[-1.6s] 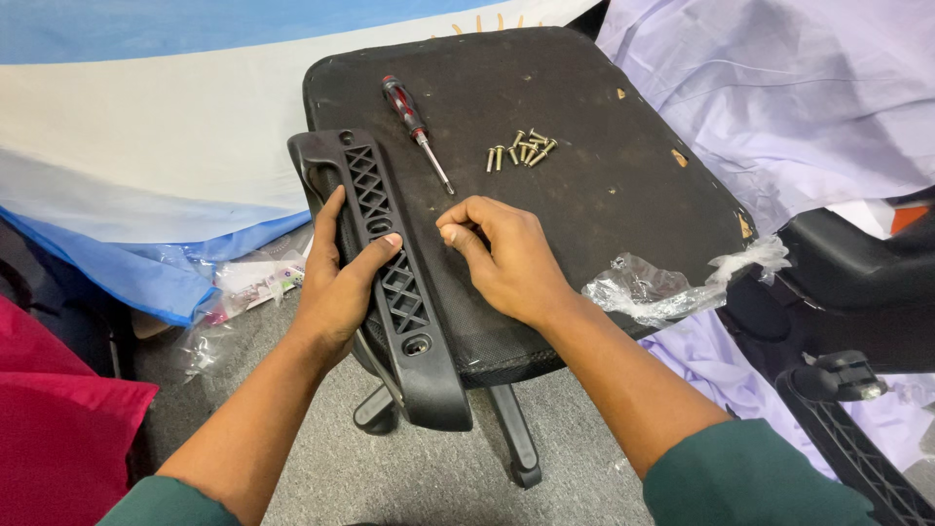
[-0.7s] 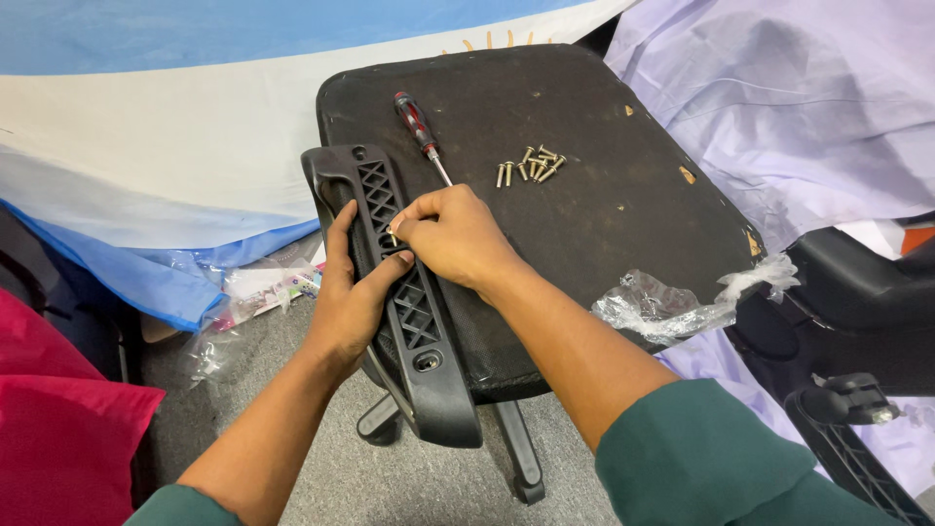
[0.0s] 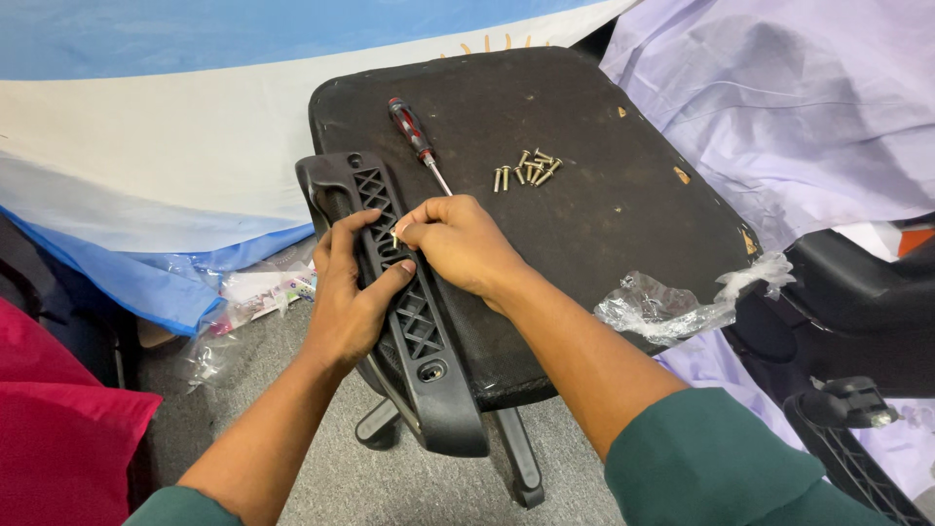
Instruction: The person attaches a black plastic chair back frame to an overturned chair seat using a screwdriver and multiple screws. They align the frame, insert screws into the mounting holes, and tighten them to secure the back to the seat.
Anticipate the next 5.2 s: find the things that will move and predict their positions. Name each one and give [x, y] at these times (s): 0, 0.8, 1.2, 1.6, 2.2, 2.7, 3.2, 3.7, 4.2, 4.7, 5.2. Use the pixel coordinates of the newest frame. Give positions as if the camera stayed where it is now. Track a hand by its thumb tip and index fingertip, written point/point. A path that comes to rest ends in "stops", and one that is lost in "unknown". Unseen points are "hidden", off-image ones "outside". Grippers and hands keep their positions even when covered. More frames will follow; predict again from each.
black plastic chair frame: [400, 288] [408, 313] [414, 320] [434, 339] [453, 339] [459, 343] stops
black chair seat: [538, 216] [481, 217] [467, 215] [445, 218] [436, 216] [435, 217] [432, 216] [438, 216] stops
metal screw: [394, 238] hidden hidden [457, 283] [470, 273] [477, 260] [512, 229] [519, 296] [541, 257] [591, 310] [610, 370]
left hand: [408, 269]/[374, 212] [343, 263]/[284, 220] [328, 276]/[289, 235] [344, 315]/[314, 246] [364, 326]/[324, 266] [368, 331]/[326, 272] [335, 296]/[323, 273] [364, 310]/[409, 277] [451, 361]/[451, 286] stops
right hand: [404, 231]/[397, 241] [432, 239]/[435, 263] [436, 249]/[444, 276] [452, 255]/[462, 278] [465, 244]/[481, 267] [476, 236]/[479, 259] [523, 215]/[523, 228] [535, 285]/[526, 298] [554, 247]/[544, 259] [603, 299]/[602, 308] [620, 363]/[611, 367]

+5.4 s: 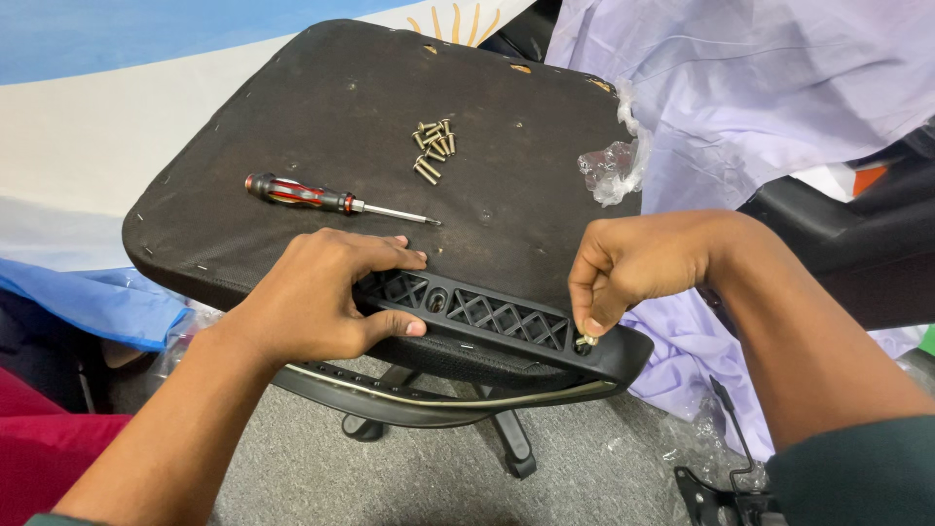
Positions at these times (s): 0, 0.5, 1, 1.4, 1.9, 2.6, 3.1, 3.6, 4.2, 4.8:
black plastic chair frame: [432, 319] [432, 319] [404, 309] [411, 312] [412, 315] [408, 311] stops
red and black screwdriver: [342, 202] [342, 202] [342, 202] [342, 202] [346, 208] [398, 216] [446, 180] [562, 189] [673, 208] [701, 229]
left hand: [412, 335]/[417, 262] [412, 335]/[413, 264] [552, 356]/[552, 314] [573, 352]/[561, 334] [569, 360]/[562, 338] [572, 354]/[564, 323] [572, 356]/[569, 325] [582, 360]/[567, 323] [574, 360]/[572, 317] [578, 363]/[578, 318]
right hand: [594, 336]/[591, 336] [585, 342]/[599, 323] [580, 341]/[587, 323] [555, 271]/[560, 263] [425, 227]/[417, 209] [425, 237]/[420, 205] [462, 211]/[459, 176] [563, 230]/[576, 165] [625, 211]/[639, 179] [645, 239]/[662, 203]

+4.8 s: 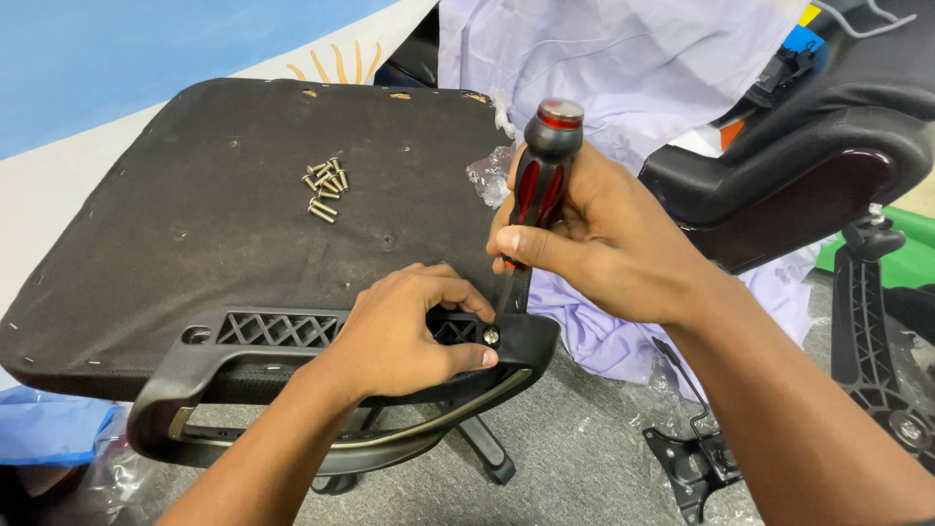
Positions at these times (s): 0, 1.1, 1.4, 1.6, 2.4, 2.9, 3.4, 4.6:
red and black screwdriver: [527, 222] [517, 260] [505, 269] [503, 279] [459, 264] [450, 265] [453, 273] [474, 252]
left hand: [490, 365]/[485, 324] [482, 346]/[483, 334] [491, 355]/[483, 335] [500, 353]/[484, 335] [483, 348]/[481, 336] stops
right hand: [503, 239]/[512, 204] [509, 237]/[545, 208] [508, 229]/[559, 216] [524, 237]/[581, 229] [515, 227]/[564, 231] [514, 231]/[557, 216] [513, 228]/[553, 216] [511, 211]/[561, 206]

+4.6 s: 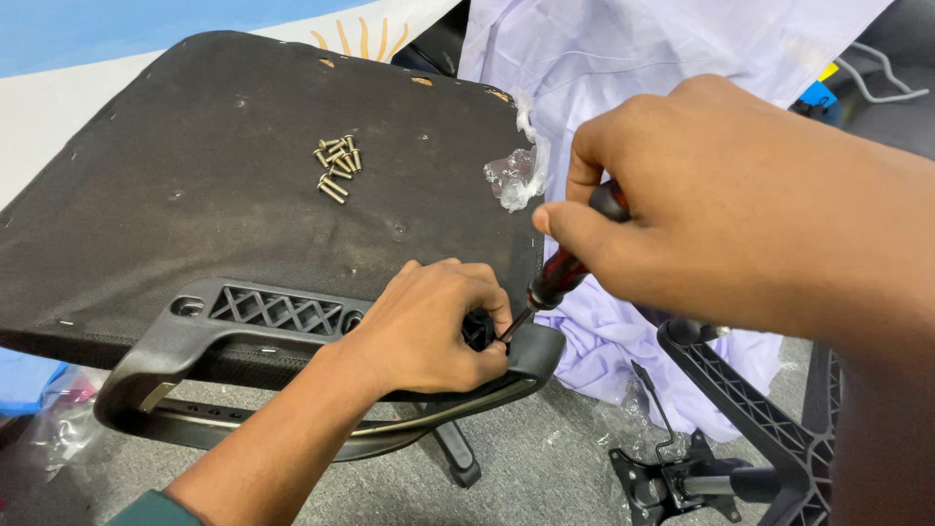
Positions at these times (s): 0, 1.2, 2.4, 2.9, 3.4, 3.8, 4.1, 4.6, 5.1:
red and black screwdriver: [560, 273] [567, 277] [602, 419] [609, 406] [594, 395] [593, 399] [606, 397] [593, 299] [570, 284]
metal screw: [503, 342] [504, 345] [504, 359] [504, 365] [502, 359] stops
left hand: [494, 358]/[489, 339] [496, 357]/[490, 336] [504, 349]/[509, 344] [503, 348]/[508, 345] [494, 345]/[503, 341] [492, 344]/[502, 340] [496, 342]/[503, 337] [497, 357]/[507, 343] [491, 365]/[486, 350]
right hand: [557, 224]/[604, 227] [562, 226]/[595, 222] outside [687, 495]/[688, 458] [589, 456]/[586, 410] [618, 451]/[612, 384] [633, 438]/[635, 396] [624, 306]/[630, 276] [589, 291]/[629, 282]

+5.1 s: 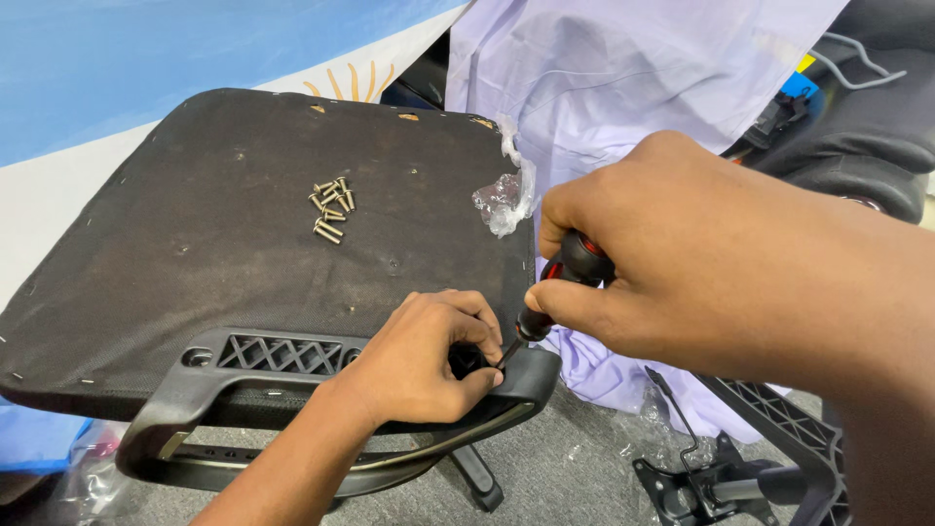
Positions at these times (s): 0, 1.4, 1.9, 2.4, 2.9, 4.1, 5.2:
red and black screwdriver: [548, 297] [539, 301] [539, 302] [537, 304] [533, 320] [524, 305] [542, 329]
left hand: [490, 382]/[483, 368] [491, 411]/[499, 346] [490, 410]/[498, 344] [490, 411]/[498, 345] [493, 412]/[497, 347] [488, 411]/[491, 353] [488, 419]/[491, 351]
right hand: [565, 302]/[604, 290] [553, 307]/[573, 297] [558, 311]/[568, 297] [542, 307]/[557, 280] [527, 298]/[569, 292] [474, 275]/[554, 310] [527, 228]/[547, 316]

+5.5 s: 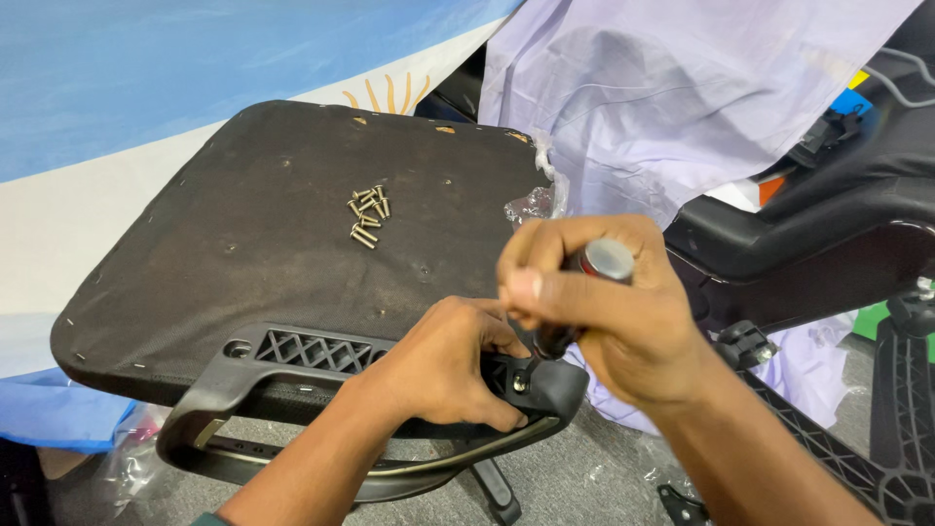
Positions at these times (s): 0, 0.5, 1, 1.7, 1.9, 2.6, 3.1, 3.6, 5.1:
black plastic chair frame: [348, 373] [356, 377] [360, 376] [358, 380] [357, 382] [361, 379] [389, 381] stops
red and black screwdriver: [560, 330] [579, 330] [569, 327] [575, 325] [582, 315] [577, 251] [537, 229] [487, 252] [473, 254]
left hand: [512, 419]/[521, 354] [522, 420]/[523, 352] [521, 417]/[526, 353] [523, 413]/[529, 346] [524, 412]/[526, 345] [532, 414]/[527, 345] [486, 294]/[472, 283] [374, 252]/[350, 229] [376, 251]/[371, 234]
right hand: [524, 254]/[579, 315] [598, 197]/[602, 299] [546, 249]/[609, 298] [548, 259]/[614, 302] [578, 206]/[622, 276] [595, 124]/[579, 189] [643, 131]/[610, 175] [484, 288]/[513, 261] [466, 297]/[485, 257]

